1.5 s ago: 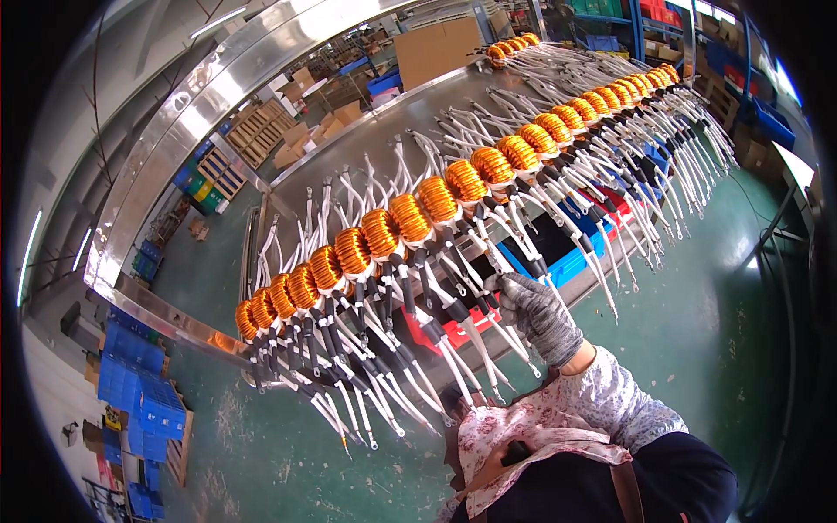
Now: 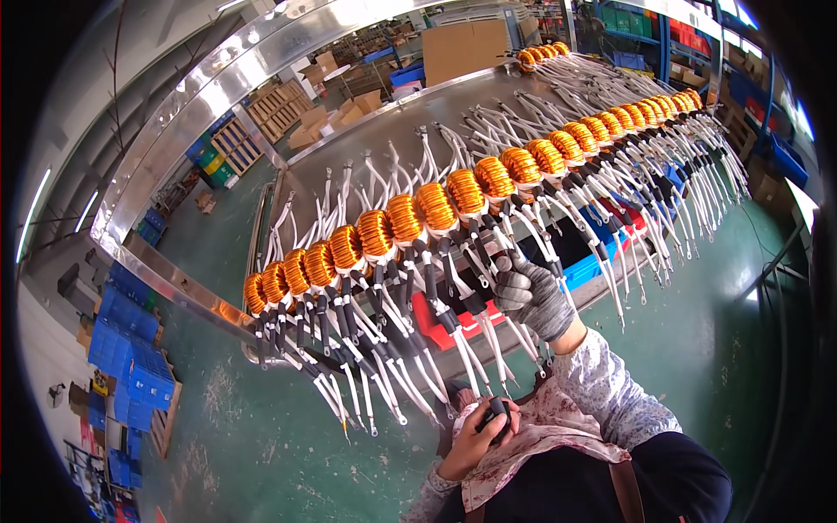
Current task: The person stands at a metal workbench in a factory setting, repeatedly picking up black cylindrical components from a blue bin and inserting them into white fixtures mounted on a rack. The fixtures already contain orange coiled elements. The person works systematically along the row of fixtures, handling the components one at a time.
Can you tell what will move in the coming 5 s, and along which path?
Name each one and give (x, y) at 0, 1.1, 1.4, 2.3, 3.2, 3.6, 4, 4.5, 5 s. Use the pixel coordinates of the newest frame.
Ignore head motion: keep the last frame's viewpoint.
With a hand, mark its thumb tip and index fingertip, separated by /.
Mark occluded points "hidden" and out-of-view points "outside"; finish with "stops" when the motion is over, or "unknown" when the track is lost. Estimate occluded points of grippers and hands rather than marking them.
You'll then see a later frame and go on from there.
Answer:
bunch of black sleeves: (494, 418) (502, 407) (488, 400) (492, 410) (498, 415) (501, 419) (509, 418) (512, 415) (502, 399)
black sleeve: (504, 245) (504, 247) (481, 251) hidden hidden hidden hidden hidden hidden
black sleeve: hidden hidden hidden (528, 258) (524, 252) (525, 246) (526, 245) (510, 242) (501, 227)
left hand: (503, 416)/(514, 409) (515, 405)/(522, 403) (506, 394)/(510, 393) (510, 408)/(513, 408) (515, 414)/(517, 416) (518, 420)/(523, 414) (525, 420)/(527, 413) (528, 415)/(532, 412) (519, 400)/(527, 392)
right hand: (518, 252)/(509, 263) (519, 248)/(505, 262) (505, 370)/(487, 365) (527, 266)/(526, 263) (522, 259)/(516, 263) (523, 247)/(525, 255) (521, 244)/(516, 258) (523, 236)/(514, 250) (520, 387)/(508, 370)

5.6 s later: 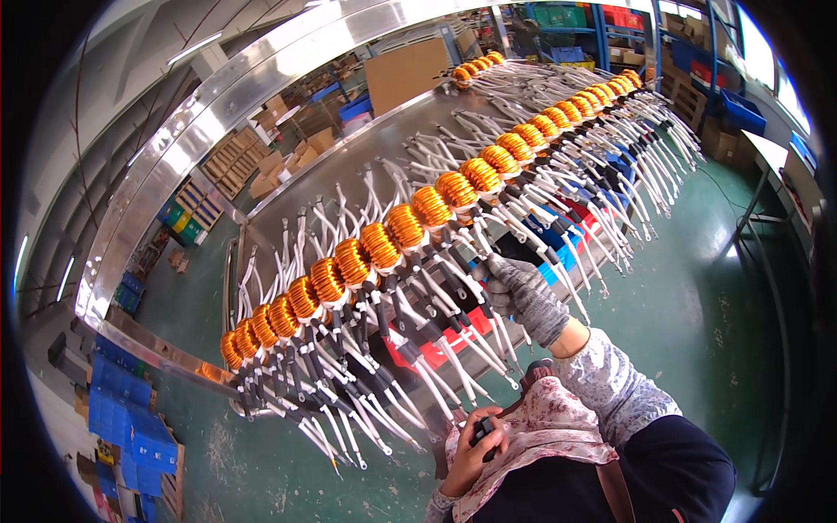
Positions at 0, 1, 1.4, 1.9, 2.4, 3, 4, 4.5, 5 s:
bunch of black sleeves: (483, 433) (501, 431) (503, 429) (497, 430) (473, 416) (468, 428) (473, 435) (480, 431) (486, 432)
black sleeve: (485, 267) (481, 244) (475, 238) (481, 241) (466, 252) hidden hidden hidden hidden
black sleeve: hidden hidden hidden hidden hidden (499, 258) (516, 242) (509, 250) (507, 250)
left hand: (498, 432)/(500, 414) (511, 431)/(516, 427) (514, 430)/(519, 426) (507, 427)/(509, 426) (486, 410)/(496, 403) (482, 422)/(490, 419) (485, 428)/(494, 424) (490, 427)/(498, 422) (491, 427)/(502, 419)
right hand: (493, 256)/(476, 276) (486, 249)/(493, 263) (484, 239)/(482, 255) (499, 244)/(489, 265) (501, 321)/(485, 329) (505, 252)/(495, 267) (519, 240)/(513, 251) (517, 245)/(508, 260) (514, 248)/(507, 265)

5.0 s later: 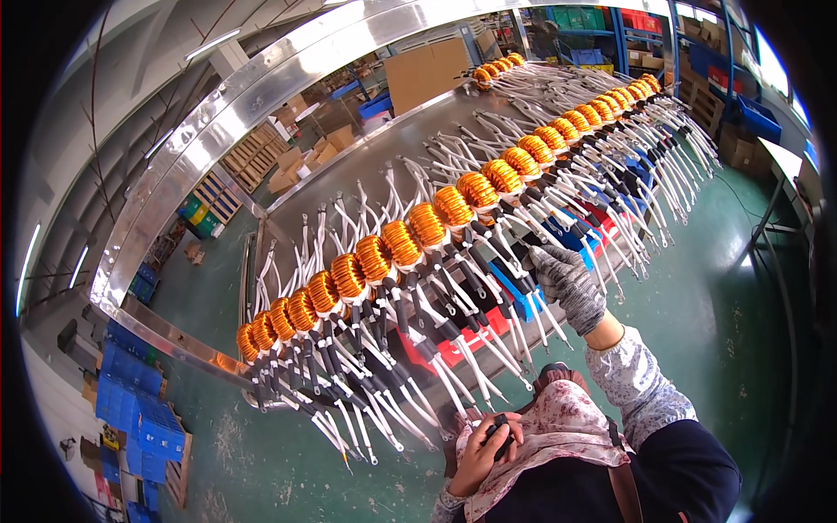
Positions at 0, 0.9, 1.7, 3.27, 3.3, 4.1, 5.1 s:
bunch of black sleeves: (498, 431) (505, 432) (507, 434) (533, 444) (532, 442) (522, 427) (528, 411)
black sleeve: (528, 251) (526, 242) (515, 240) (543, 254) (543, 252) (530, 240) (527, 221)
left hand: (504, 427)/(515, 419) (511, 428)/(524, 419) (517, 428)/(527, 424) (548, 440)/(552, 429) (548, 440)/(552, 429) (537, 425)/(543, 417) (536, 408)/(548, 403)
right hand: (536, 250)/(528, 266) (519, 242)/(515, 258) (522, 234)/(512, 252) (555, 250)/(537, 262) (554, 249)/(536, 261) (532, 242)/(533, 242) (534, 229)/(531, 241)

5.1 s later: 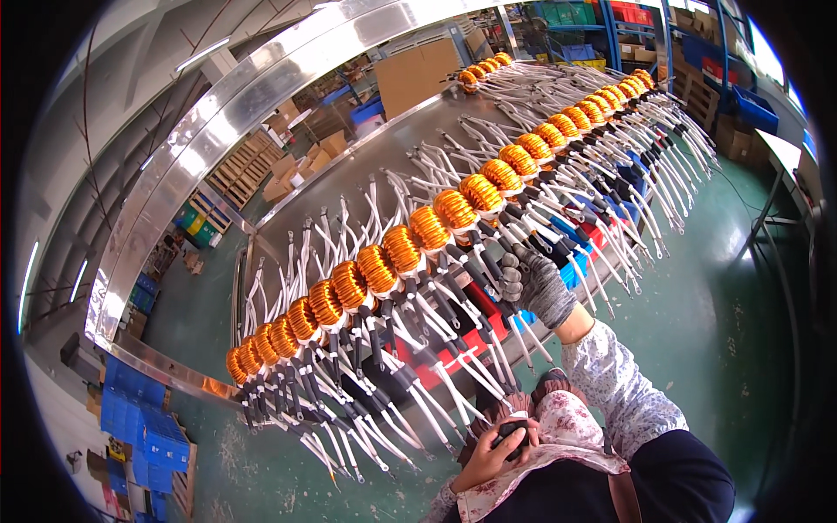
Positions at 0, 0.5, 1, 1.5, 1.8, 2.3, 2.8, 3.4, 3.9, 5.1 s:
bunch of black sleeves: (511, 434) (491, 409) (494, 433) (508, 438) (514, 437) (515, 441) (527, 439) (527, 440) (516, 432) (513, 431)
black sleeve: hidden hidden (545, 275) (541, 264) (532, 266) (516, 245) (514, 240) (509, 242) (490, 231) hidden
left hand: (518, 431)/(532, 426) (500, 401)/(513, 403) (514, 433)/(513, 411) (519, 439)/(529, 421) (525, 438)/(536, 422) (524, 440)/(529, 415) (535, 438)/(541, 429) (535, 438)/(541, 432) (523, 432)/(529, 427) (524, 427)/(534, 418)
right hand: (518, 245)/(513, 260) (508, 399)/(497, 380) (557, 269)/(539, 280) (550, 256)/(537, 271) (535, 256)/(529, 275) (535, 250)/(533, 262) (530, 251)/(523, 268) (530, 245)/(530, 265) (552, 274)/(537, 291) (545, 233)/(534, 246)

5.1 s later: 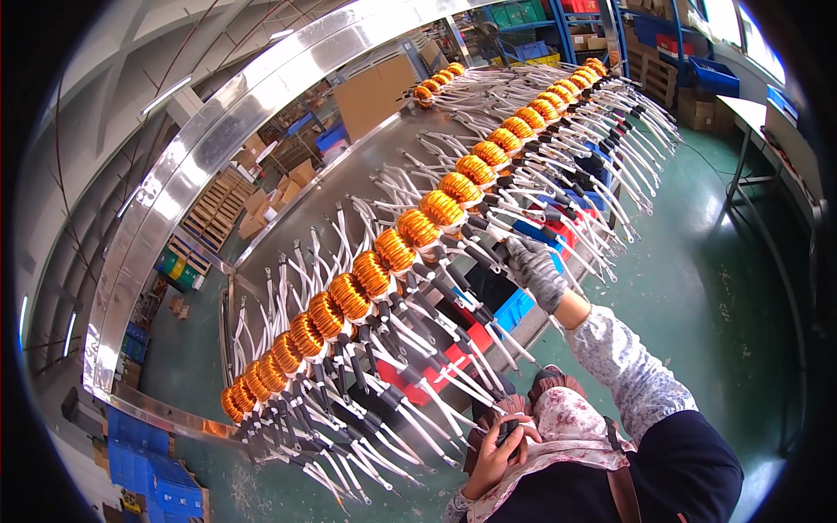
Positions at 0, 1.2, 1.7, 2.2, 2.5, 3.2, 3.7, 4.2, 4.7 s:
black sleeve: (502, 248) (498, 247) (501, 238) (500, 240) (491, 235) (500, 238) hidden hidden hidden
left hand: (518, 430)/(527, 420) (524, 435)/(532, 426) (527, 433)/(536, 424) (530, 432)/(539, 421) (530, 431)/(539, 421) (517, 430)/(532, 418) (502, 418)/(517, 410) (519, 432)/(530, 426) (527, 439)/(529, 417)
right hand: (509, 239)/(501, 253) (500, 252)/(504, 246) (501, 242)/(497, 239) (505, 237)/(495, 247) (498, 235)/(501, 239) (513, 233)/(500, 240) (535, 327)/(529, 310) (545, 258)/(530, 265) (524, 242)/(519, 252)

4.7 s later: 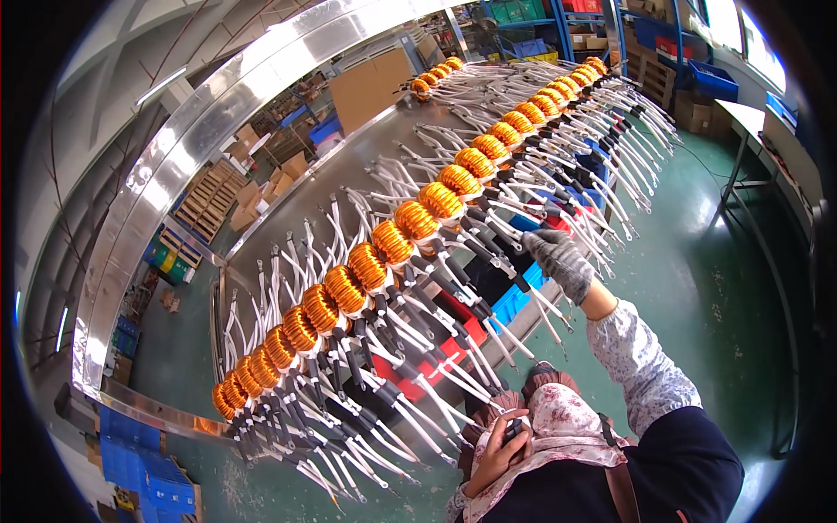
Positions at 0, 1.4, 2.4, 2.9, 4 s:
bunch of black sleeves: (513, 431) (500, 418) (513, 426) (510, 433) (519, 431)
left hand: (525, 435)/(527, 413) (508, 415)/(523, 407) (518, 425)/(535, 416) (516, 429)/(532, 419) (527, 430)/(542, 422)
right hand: (525, 236)/(519, 246) (508, 404)/(496, 393) (529, 211)/(525, 195) (530, 204)/(536, 202) (539, 208)/(531, 195)

